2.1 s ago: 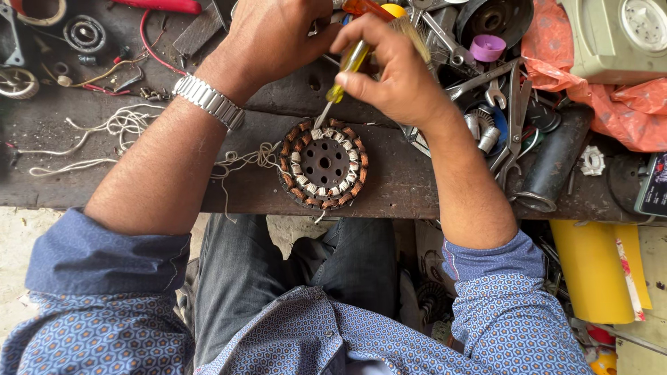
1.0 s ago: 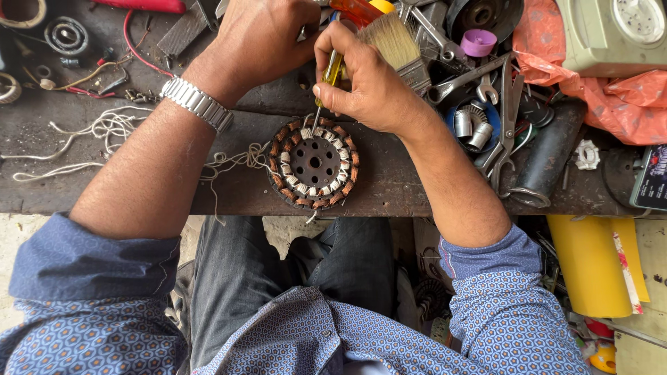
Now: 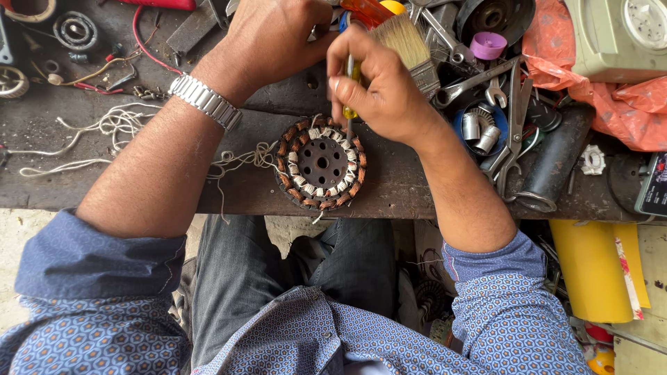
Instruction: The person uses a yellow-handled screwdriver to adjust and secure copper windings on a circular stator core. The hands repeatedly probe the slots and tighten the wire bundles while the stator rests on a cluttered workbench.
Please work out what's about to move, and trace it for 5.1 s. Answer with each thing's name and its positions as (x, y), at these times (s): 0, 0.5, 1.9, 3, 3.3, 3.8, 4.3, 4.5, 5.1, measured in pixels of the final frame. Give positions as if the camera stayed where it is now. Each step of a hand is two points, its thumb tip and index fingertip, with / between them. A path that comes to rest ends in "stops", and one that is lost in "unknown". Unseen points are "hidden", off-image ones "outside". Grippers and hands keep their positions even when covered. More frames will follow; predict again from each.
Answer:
yellow-handled screwdriver: (350, 94) (329, 125) hidden (383, 31) (388, 20) (380, 41) (462, 28) (468, 116) (355, 213)
circular stator with copper windings: (321, 162) (321, 162) (321, 162) (321, 162) (321, 162) (327, 166) (332, 186) (333, 188) (334, 202)
left hand: (336, 40)/(319, 32) (337, 39)/(323, 30) (336, 37)/(322, 32) (322, 48)/(319, 43) (317, 81)/(310, 75) (339, 191)/(311, 118) (343, 193)/(308, 139) (345, 201)/(309, 148) (335, 246)/(322, 158)
right hand: (330, 85)/(334, 78) (325, 139)/(319, 128) (323, 135)/(319, 130) (363, 17)/(371, 20) (370, 8)/(377, 10) (401, 2)/(393, 4) (449, 14)/(453, 3) (459, 117)/(479, 108) (350, 212)/(359, 208)

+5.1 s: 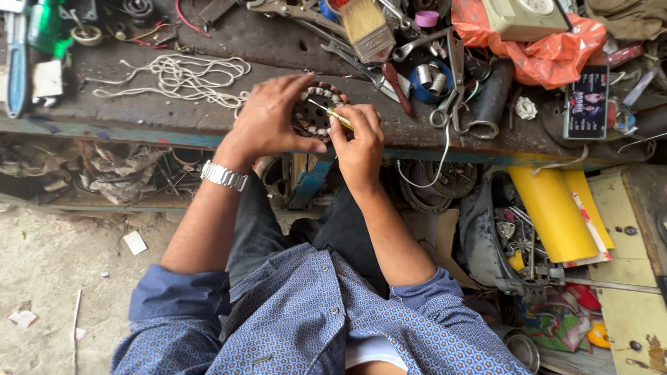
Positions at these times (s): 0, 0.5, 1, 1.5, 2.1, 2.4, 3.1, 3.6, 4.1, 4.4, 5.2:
yellow-handled screwdriver: (336, 116) (327, 111) (337, 115) (343, 111) (342, 113) (341, 113) (331, 104) (338, 109) (347, 107) (338, 110) (332, 111)
left hand: (323, 149)/(308, 70) (321, 150)/(313, 76) (322, 130)/(312, 83) (303, 100)/(302, 83) (303, 102)/(300, 85) (301, 100)/(298, 83) (300, 100)/(302, 88) (300, 100)/(300, 89) (300, 100)/(300, 92) stops
right hand: (332, 118)/(338, 109) (328, 120)/(330, 111) (335, 115)/(340, 112) (348, 111)/(349, 109) (346, 112)/(347, 111) (345, 113)/(343, 111) (326, 110)/(336, 101) (328, 105)/(337, 109) (335, 96)/(341, 101) (330, 103)/(334, 102) (325, 108)/(330, 106)

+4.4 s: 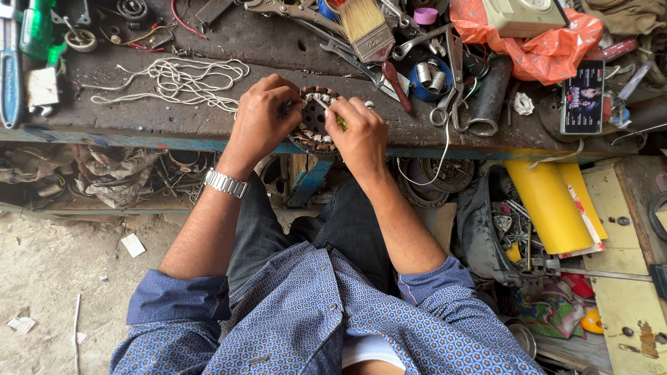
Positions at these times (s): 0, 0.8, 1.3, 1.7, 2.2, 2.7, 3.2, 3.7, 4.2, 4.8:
yellow-handled screwdriver: (336, 117) (330, 117) (330, 119) (331, 118) (351, 123) (370, 108) (372, 107) (372, 108) (393, 98) (398, 87)
circular stator with copper windings: (318, 119) (316, 117) (316, 120) (317, 120) (319, 121) (323, 120) (323, 122) (327, 120) (336, 113) (332, 113)
left hand: (298, 108)/(297, 102) (297, 108)/(296, 103) (298, 110)/(296, 104) (298, 109)/(297, 104) (297, 111)/(296, 105) (299, 113)/(301, 105) (300, 106)/(295, 102) (322, 165)/(308, 87) (344, 158)/(309, 88) (266, 105)/(254, 103)
right hand: (327, 109)/(332, 109) (322, 115)/(327, 113) (322, 116)/(326, 116) (322, 115)/(327, 116) (340, 110)/(342, 111) (363, 95)/(366, 95) (366, 94)/(368, 95) (364, 96)/(369, 96) (387, 87)/(384, 91) (395, 83)/(402, 89)

